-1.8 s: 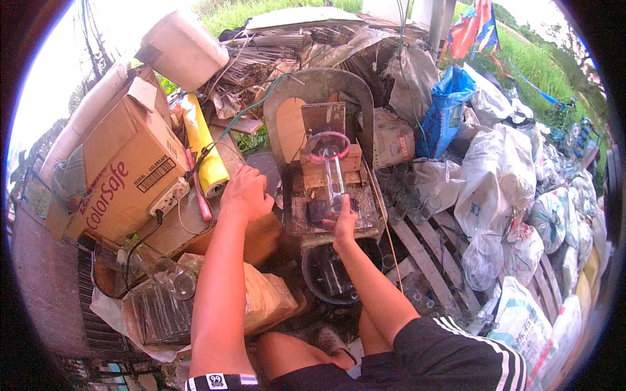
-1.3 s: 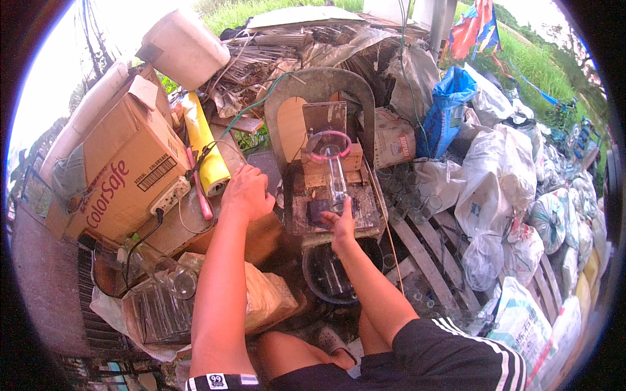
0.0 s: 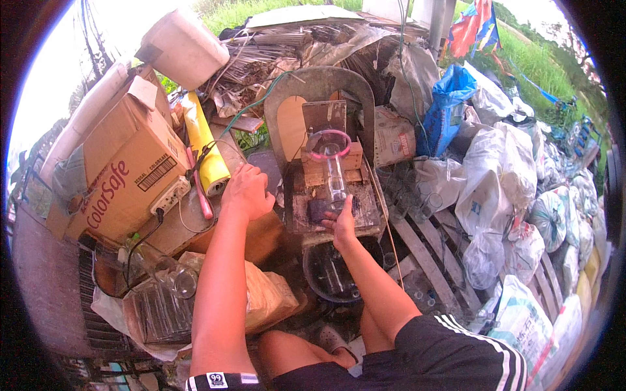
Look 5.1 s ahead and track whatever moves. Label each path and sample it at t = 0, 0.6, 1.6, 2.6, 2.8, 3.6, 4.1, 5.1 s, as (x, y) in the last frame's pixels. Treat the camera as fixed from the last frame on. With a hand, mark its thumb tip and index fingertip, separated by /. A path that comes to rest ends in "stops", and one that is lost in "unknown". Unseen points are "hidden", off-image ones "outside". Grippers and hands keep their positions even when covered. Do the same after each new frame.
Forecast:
right hand: (348, 194)/(335, 206) (354, 196)/(331, 203) (352, 194)/(336, 201) (353, 191)/(351, 200) (336, 194)/(357, 198) (335, 193)/(355, 198) (356, 194)/(337, 204) (353, 193)/(336, 203)

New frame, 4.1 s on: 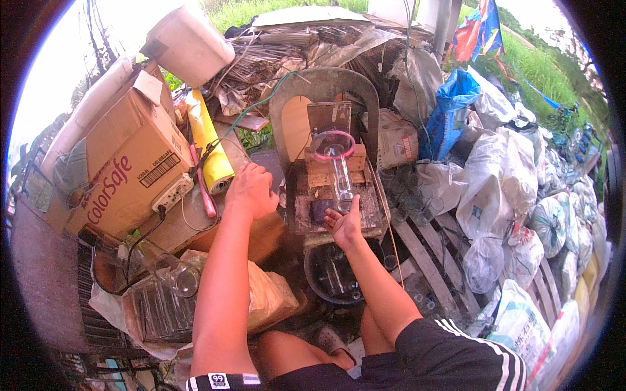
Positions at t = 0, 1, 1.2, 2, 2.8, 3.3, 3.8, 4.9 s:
right hand: (359, 196)/(339, 206) (355, 195)/(339, 205) (343, 193)/(354, 202) (336, 196)/(353, 202) (334, 198)/(351, 203) (359, 198)/(328, 206) (348, 194)/(344, 204) (359, 197)/(329, 204)

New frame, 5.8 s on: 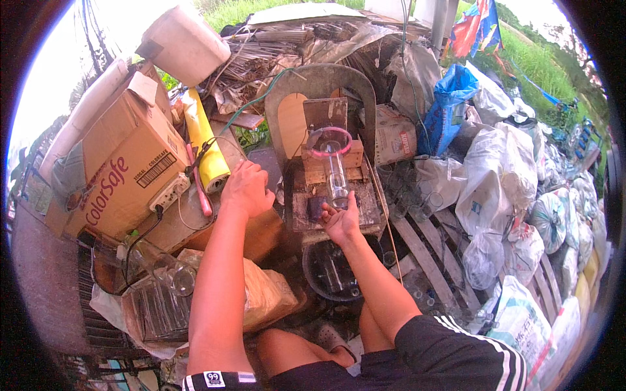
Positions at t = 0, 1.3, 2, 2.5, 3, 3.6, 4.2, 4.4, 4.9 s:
clear glass bottle: (335, 175) (336, 175) (337, 175) (336, 175) (337, 175) (332, 177) (354, 201) (362, 211) (363, 207)
right hand: (354, 192)/(330, 199) (338, 192)/(344, 202) (332, 193)/(352, 198) (355, 195)/(324, 203) (341, 192)/(348, 203) (352, 199)/(326, 207) (372, 217)/(367, 220) (388, 230)/(389, 225) (400, 203)/(400, 195)

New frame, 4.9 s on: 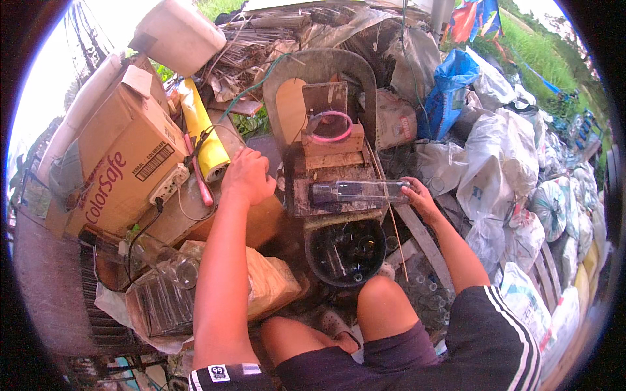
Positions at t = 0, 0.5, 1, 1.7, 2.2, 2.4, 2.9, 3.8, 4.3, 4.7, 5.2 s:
clear glass bottle: (365, 192) (365, 191) (412, 187) (441, 237) (451, 228) (425, 223) (406, 207) hidden hidden hidden hidden
clear glass bottle: hidden hidden hidden hidden (474, 303) (474, 303) (474, 303) (469, 298) (474, 302) (550, 304) (478, 268)
left hand: (269, 177)/(262, 173) (266, 179)/(260, 175) (264, 178)/(258, 174) (258, 177)/(253, 174) (251, 181)/(250, 174) (247, 183)/(248, 175) (245, 188)/(247, 179) (244, 178)/(237, 163) (369, 210)/(378, 196) (495, 313)/(511, 270) (464, 301)/(464, 281)
right hand: (402, 187)/(401, 179) (401, 183)/(396, 179) (443, 199)/(427, 193) (444, 251)/(438, 214) (434, 241)/(447, 229) (412, 233)/(424, 221) (399, 218)/(410, 206) (471, 302)/(485, 296) (472, 301)/(480, 296) (550, 300)/(560, 282) (483, 309)/(495, 302)

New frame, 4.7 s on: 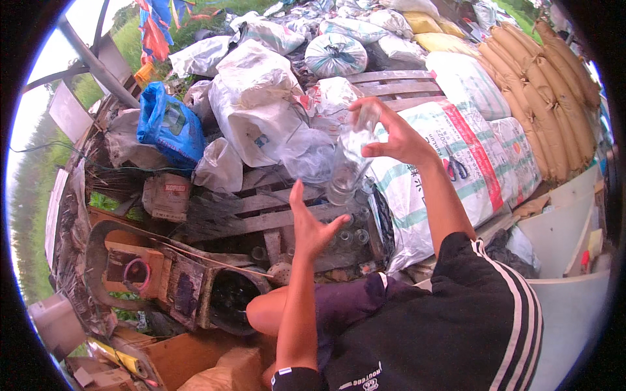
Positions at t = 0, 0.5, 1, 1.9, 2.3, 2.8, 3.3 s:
clear glass bottle: (352, 159) (286, 213) (235, 238) (237, 246) (237, 245) (236, 250) (193, 257)
left hand: (345, 212)/(301, 181) (315, 238)/(296, 228) (262, 244)/(241, 242) (260, 247)/(239, 249) (263, 246)/(244, 249) (252, 244)/(247, 243) (190, 287)/(187, 285)
right hand: (356, 149)/(349, 119) (366, 190)/(370, 171) (323, 188)/(323, 177) (253, 216)/(249, 206) (258, 210)/(247, 204) (284, 263)/(273, 232) (228, 262)/(229, 243)

